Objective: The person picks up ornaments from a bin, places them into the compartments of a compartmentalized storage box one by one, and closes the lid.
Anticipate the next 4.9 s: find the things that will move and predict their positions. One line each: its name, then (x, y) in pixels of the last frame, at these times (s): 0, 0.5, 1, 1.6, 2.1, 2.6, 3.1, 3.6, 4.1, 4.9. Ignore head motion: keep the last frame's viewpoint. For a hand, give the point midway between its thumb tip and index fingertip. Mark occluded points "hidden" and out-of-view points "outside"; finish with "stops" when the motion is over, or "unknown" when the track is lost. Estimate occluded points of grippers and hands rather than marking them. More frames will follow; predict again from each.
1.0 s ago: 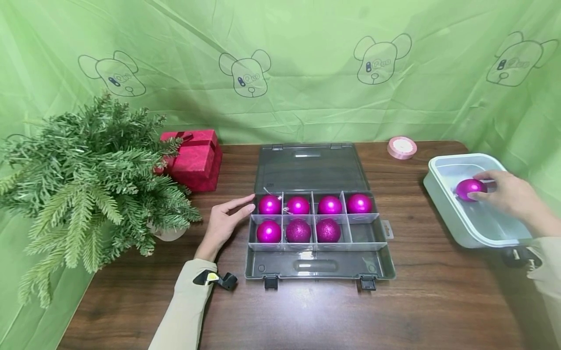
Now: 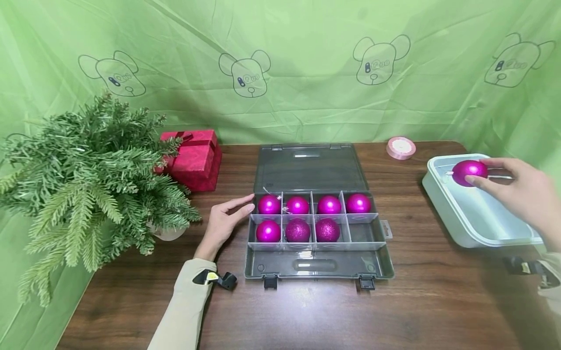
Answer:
magenta ball ornament: (470, 173) (432, 183) (391, 207) (372, 221) (367, 224) (367, 228) (363, 230) stops
left hand: (250, 202) (250, 202) (250, 202) (250, 202) (250, 202) (250, 202) (250, 202) (249, 201) (244, 190) (253, 187)
right hand: (479, 172) (440, 183) (396, 205) (375, 220) (371, 224) (369, 227) (372, 219) (376, 196) (371, 184) (368, 184)

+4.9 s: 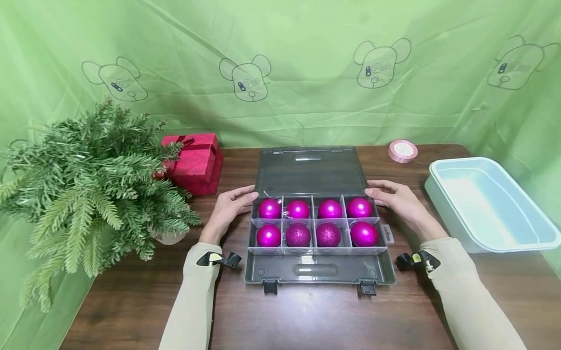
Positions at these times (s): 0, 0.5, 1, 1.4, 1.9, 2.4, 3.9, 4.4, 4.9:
left hand: (254, 190) (253, 191) (252, 190) (253, 189) (252, 189) (251, 190) (246, 195) (247, 196) (247, 201)
right hand: (369, 187) (368, 187) (368, 185) (369, 184) (370, 184) (371, 186) (385, 191) (383, 195) (382, 202)

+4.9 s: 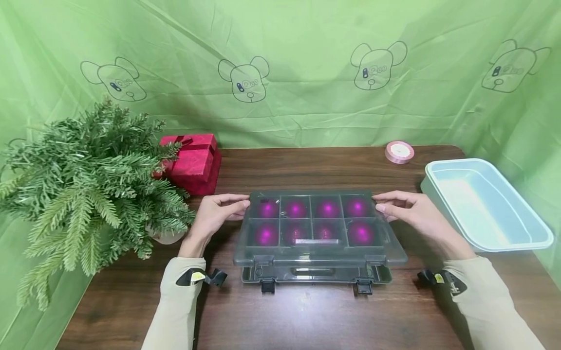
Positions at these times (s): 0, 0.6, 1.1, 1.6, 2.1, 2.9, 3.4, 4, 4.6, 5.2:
magenta ball ornament: (361, 233) (361, 233) (361, 233) (361, 233) (357, 217) (354, 189) (351, 176) (349, 168) stops
gray translucent compartment storage box: (316, 236) (316, 236) (316, 236) (316, 236) (314, 221) (314, 193) (312, 181) (313, 172) stops
left hand: (245, 201) (246, 207) (246, 209) (248, 214) (250, 198) (255, 173) (256, 161) (257, 153) (258, 150) (255, 155)
right hand: (378, 203) (375, 210) (375, 213) (375, 214) (372, 200) (366, 172) (364, 161) (362, 152) stops

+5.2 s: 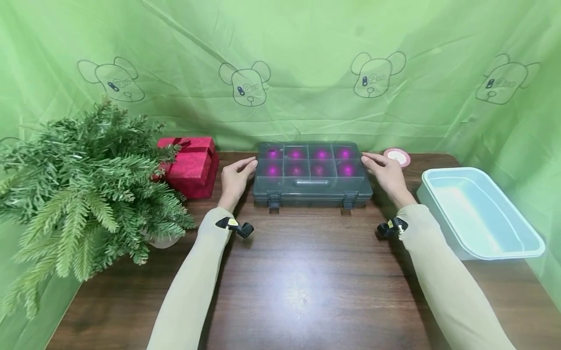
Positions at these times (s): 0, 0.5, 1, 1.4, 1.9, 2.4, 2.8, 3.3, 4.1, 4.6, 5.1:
left hand: (254, 159) (251, 178) (253, 188) (254, 190) (255, 191) (259, 195) (263, 200) (265, 200) (268, 197) (268, 197) (263, 193)
right hand: (363, 155) (373, 174) (371, 185) (369, 187) stops

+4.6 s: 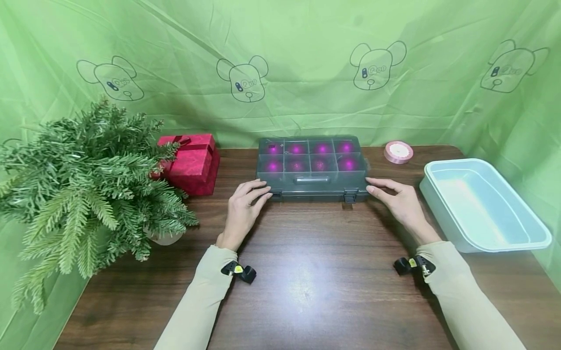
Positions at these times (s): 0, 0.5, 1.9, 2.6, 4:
left hand: (269, 193) (264, 189) (261, 189) stops
right hand: (368, 183) (368, 185) (355, 195) (355, 196) (356, 191)

